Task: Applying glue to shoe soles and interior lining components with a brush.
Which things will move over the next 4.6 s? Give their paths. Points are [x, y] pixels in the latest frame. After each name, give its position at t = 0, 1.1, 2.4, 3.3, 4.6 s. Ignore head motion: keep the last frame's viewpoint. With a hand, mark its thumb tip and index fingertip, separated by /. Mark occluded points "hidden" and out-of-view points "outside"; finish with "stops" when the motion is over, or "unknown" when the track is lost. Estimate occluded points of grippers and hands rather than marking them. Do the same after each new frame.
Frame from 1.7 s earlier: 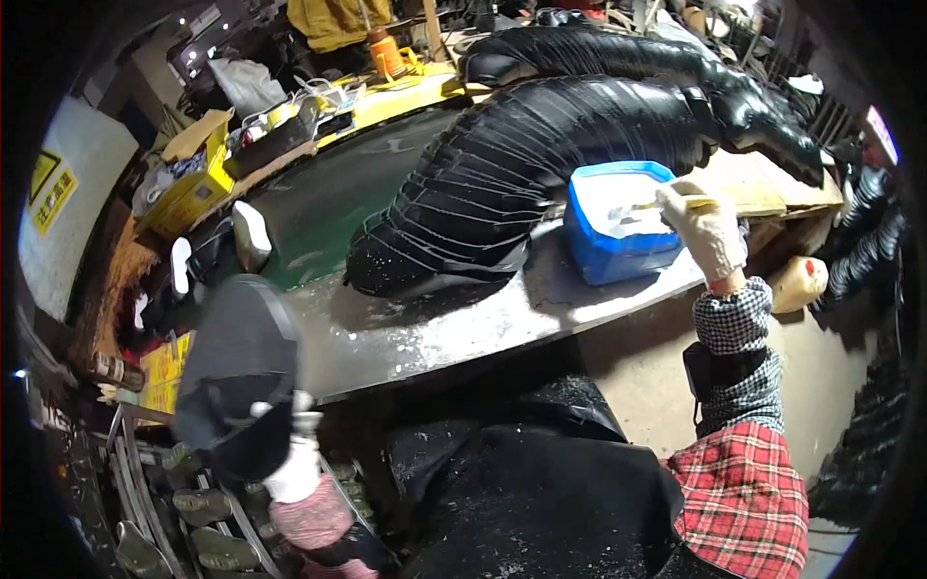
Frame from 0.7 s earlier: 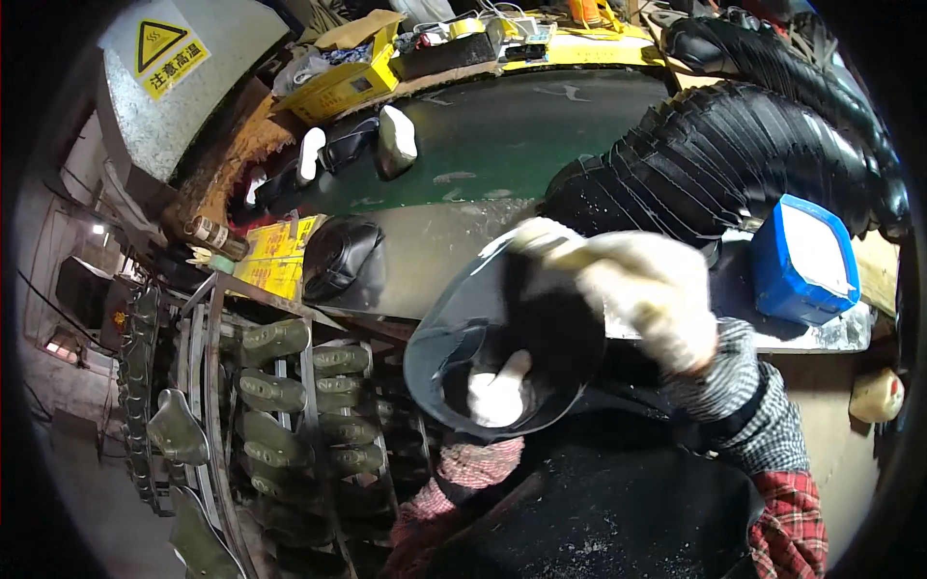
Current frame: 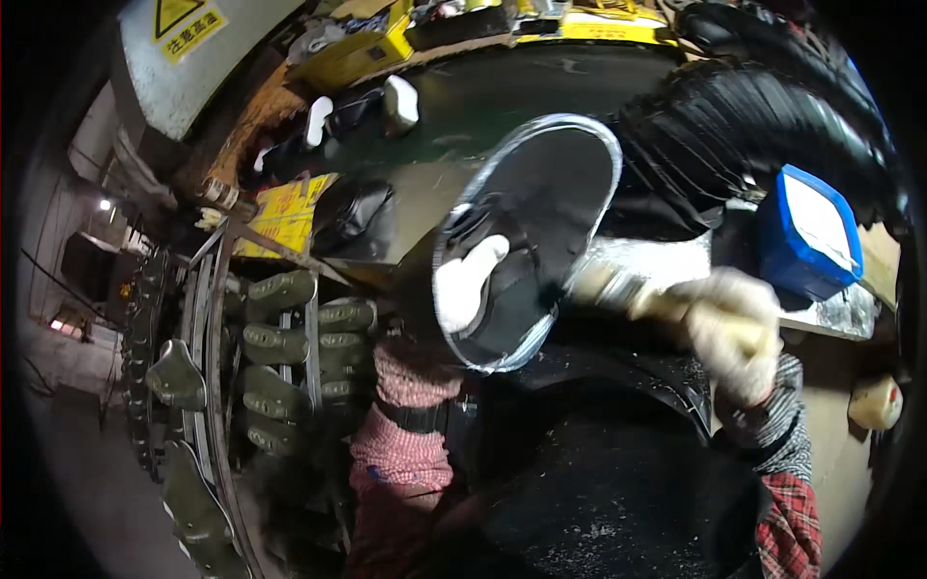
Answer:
yellow-handled glue brush: [659, 304] [653, 259] [848, 224] [577, 315] [561, 306]
black leather shoe upper: [514, 243] [437, 198] [360, 116] stops
shoe last with white insole: hidden hidden [470, 278] [529, 307] [496, 296]
left hand: [500, 247]/[503, 226] [453, 220]/[452, 203] [414, 336]/[460, 314] [524, 361]/[540, 334] [443, 324]/[508, 318]
right hand: [696, 306]/[677, 296] [670, 275]/[665, 257] [854, 221]/[851, 221] [589, 327]/[579, 307] [576, 317]/[560, 297]

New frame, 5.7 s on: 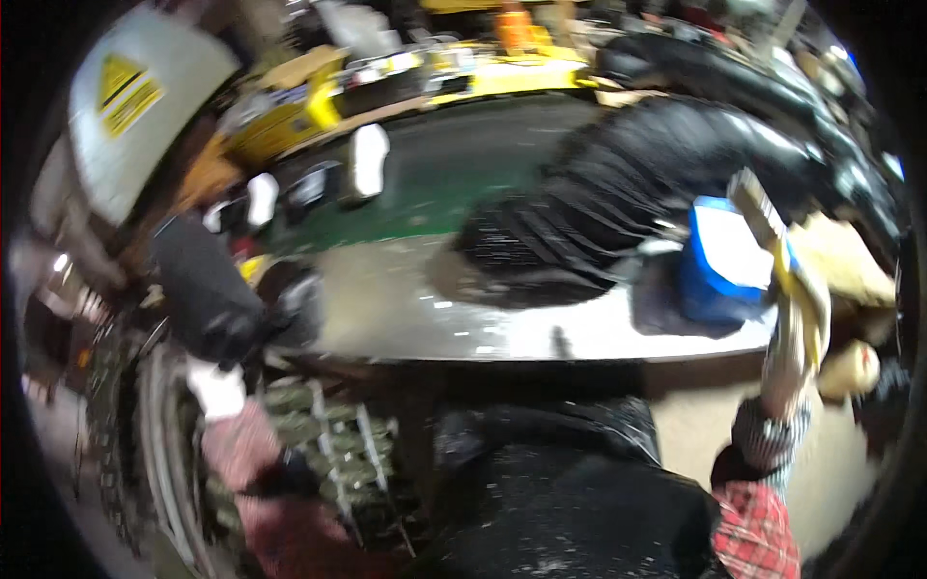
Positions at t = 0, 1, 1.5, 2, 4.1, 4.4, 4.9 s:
yellow-handled glue brush: [779, 249] [535, 323] [400, 405] [522, 419] [466, 310] [443, 324] [484, 339]
black leather shoe upper: [210, 289] [401, 377] [428, 323] [416, 305] [339, 191] stops
left hand: [215, 306]/[217, 279] [417, 398]/[395, 364] [421, 392]/[424, 364] [404, 364]/[407, 346] [444, 474]/[442, 469] [427, 428]/[421, 426] [403, 434]/[397, 433]
right hand: [774, 301]/[777, 277] [542, 309]/[533, 307] [416, 465]/[404, 432] [553, 415]/[546, 394] [456, 359]/[457, 324] [425, 357]/[448, 334] [449, 374]/[461, 357]

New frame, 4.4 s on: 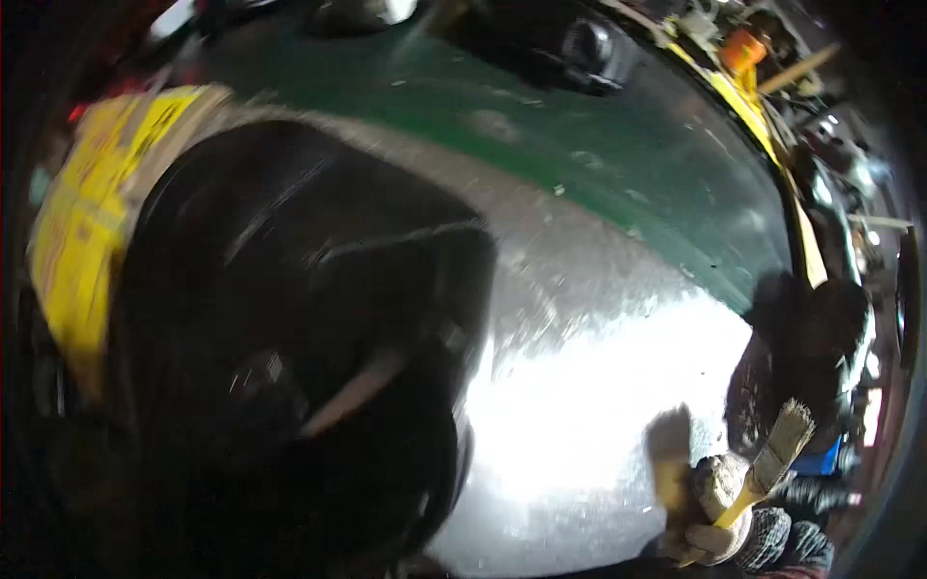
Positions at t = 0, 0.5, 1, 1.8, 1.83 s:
yellow-handled glue brush: [753, 485] [730, 476] [790, 505] [824, 473] [817, 482]
shoe last with white insole: hidden hidden [450, 569] [648, 494] [637, 492]
left hand: [373, 407]/[362, 400] [350, 422]/[336, 413] outside [598, 553]/[636, 529] [588, 548]/[628, 527]
right hand: [672, 502]/[662, 440] [663, 507]/[652, 467] [781, 538]/[773, 524] [830, 474]/[829, 464] [822, 485]/[823, 473]

